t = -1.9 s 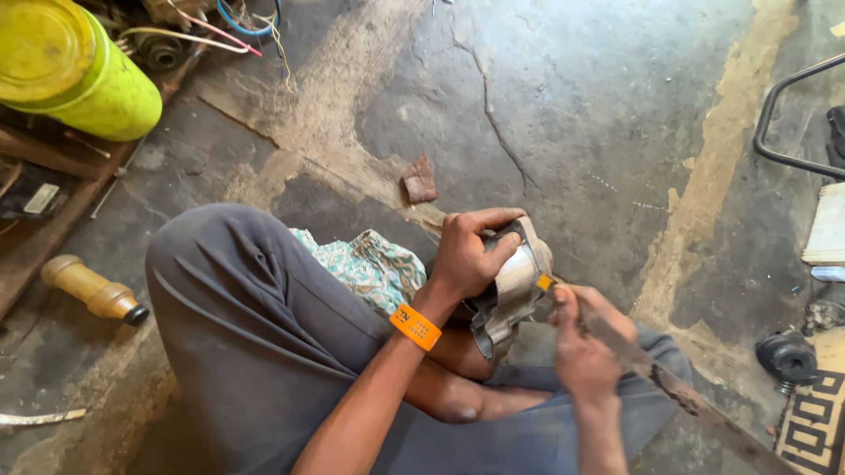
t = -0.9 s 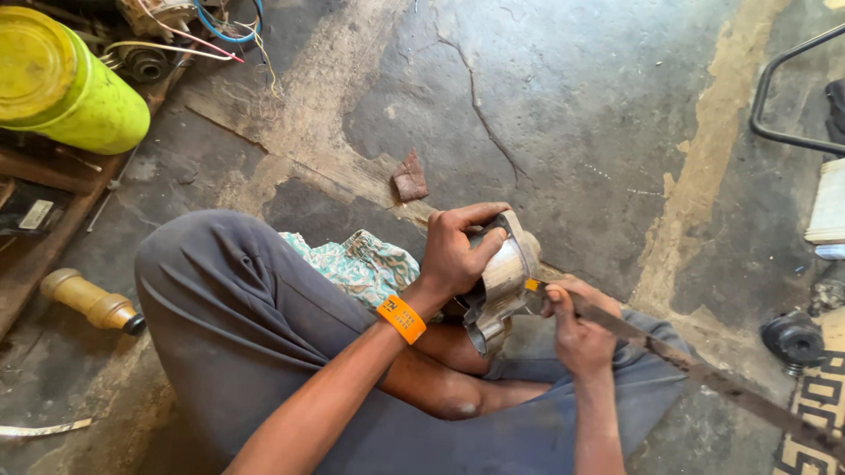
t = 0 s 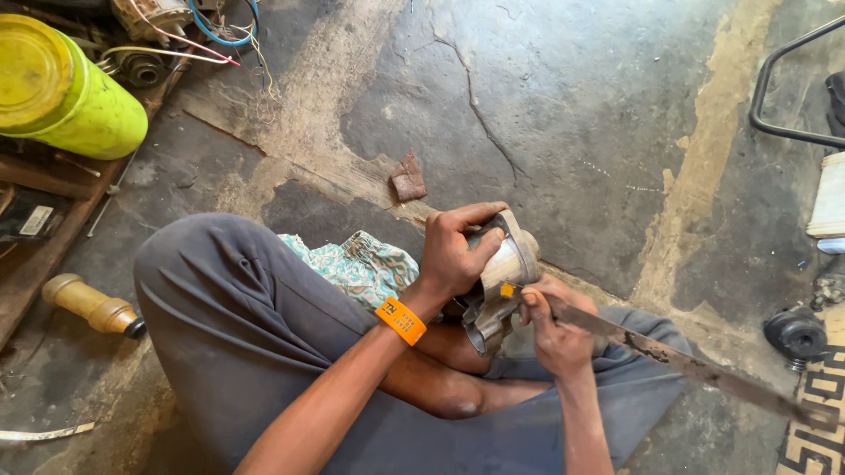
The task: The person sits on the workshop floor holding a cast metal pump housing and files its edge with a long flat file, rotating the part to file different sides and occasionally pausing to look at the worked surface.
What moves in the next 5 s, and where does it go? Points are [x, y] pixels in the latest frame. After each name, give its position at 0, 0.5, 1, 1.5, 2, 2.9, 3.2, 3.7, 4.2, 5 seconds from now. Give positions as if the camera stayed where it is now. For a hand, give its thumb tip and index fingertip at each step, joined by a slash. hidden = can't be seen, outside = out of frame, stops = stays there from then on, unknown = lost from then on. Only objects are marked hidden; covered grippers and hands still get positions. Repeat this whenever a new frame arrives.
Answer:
long flat file with orange tip: [664, 355] [679, 354] [681, 349] [663, 350] [666, 354] [675, 337] [667, 331] [670, 333] [669, 335] [664, 342]
right hand: [535, 291]/[531, 292] [542, 282]/[536, 286] [543, 284]/[539, 280] [529, 279]/[522, 285] [525, 276]/[515, 285] [532, 280]/[523, 294] [527, 281]/[517, 289] [531, 282]/[521, 297] stops

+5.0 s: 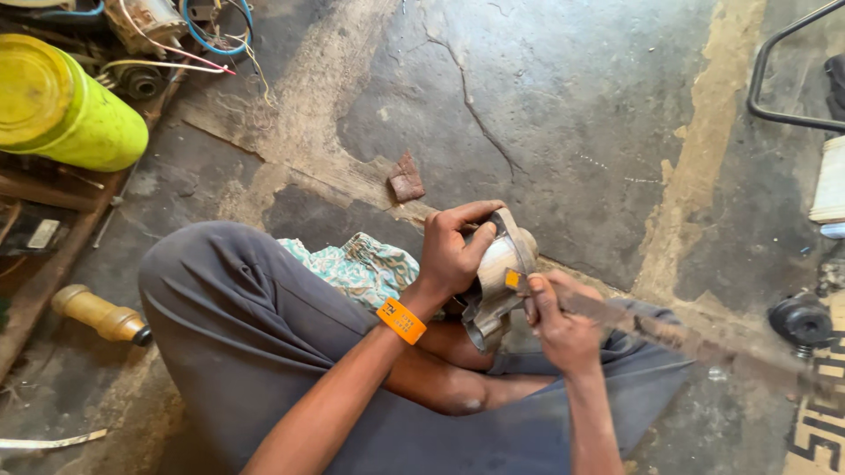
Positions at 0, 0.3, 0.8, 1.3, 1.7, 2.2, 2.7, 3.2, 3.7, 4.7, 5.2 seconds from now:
long flat file with orange tip: [664, 332] [654, 330] [662, 336] [669, 347] [644, 351] [643, 338] [655, 341] [663, 354] [649, 350] [649, 328] [646, 337]
right hand: [536, 278]/[526, 290] [531, 284]/[519, 296] [525, 289]/[514, 295] [524, 287]/[515, 296] [509, 293]/[500, 308] [522, 287]/[511, 296] [531, 286]/[519, 291] [527, 286]/[520, 292] [517, 286]/[510, 295] [511, 281]/[507, 297] [510, 282]/[507, 290]

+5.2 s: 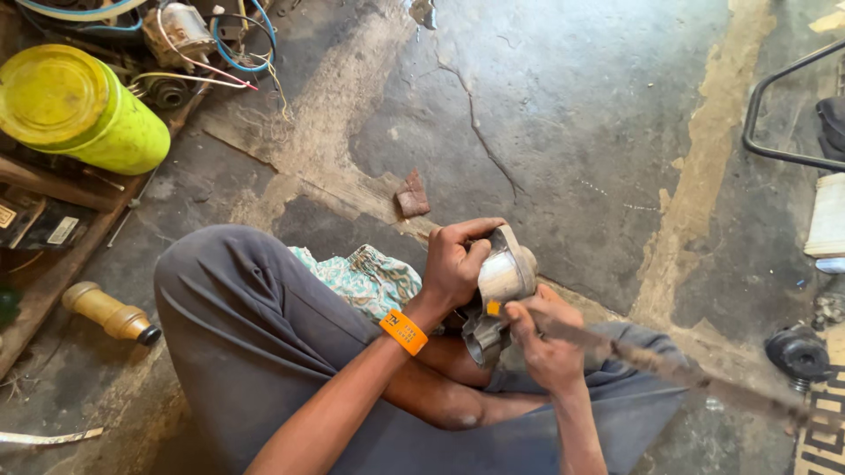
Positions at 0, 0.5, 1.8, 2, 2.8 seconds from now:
long flat file with orange tip: [643, 360] [653, 347] [643, 414] [661, 409] [673, 395]
right hand: [511, 301]/[508, 309] [512, 298]/[508, 317] [570, 328]/[582, 309] [576, 338]/[589, 318] [552, 333]/[546, 321]

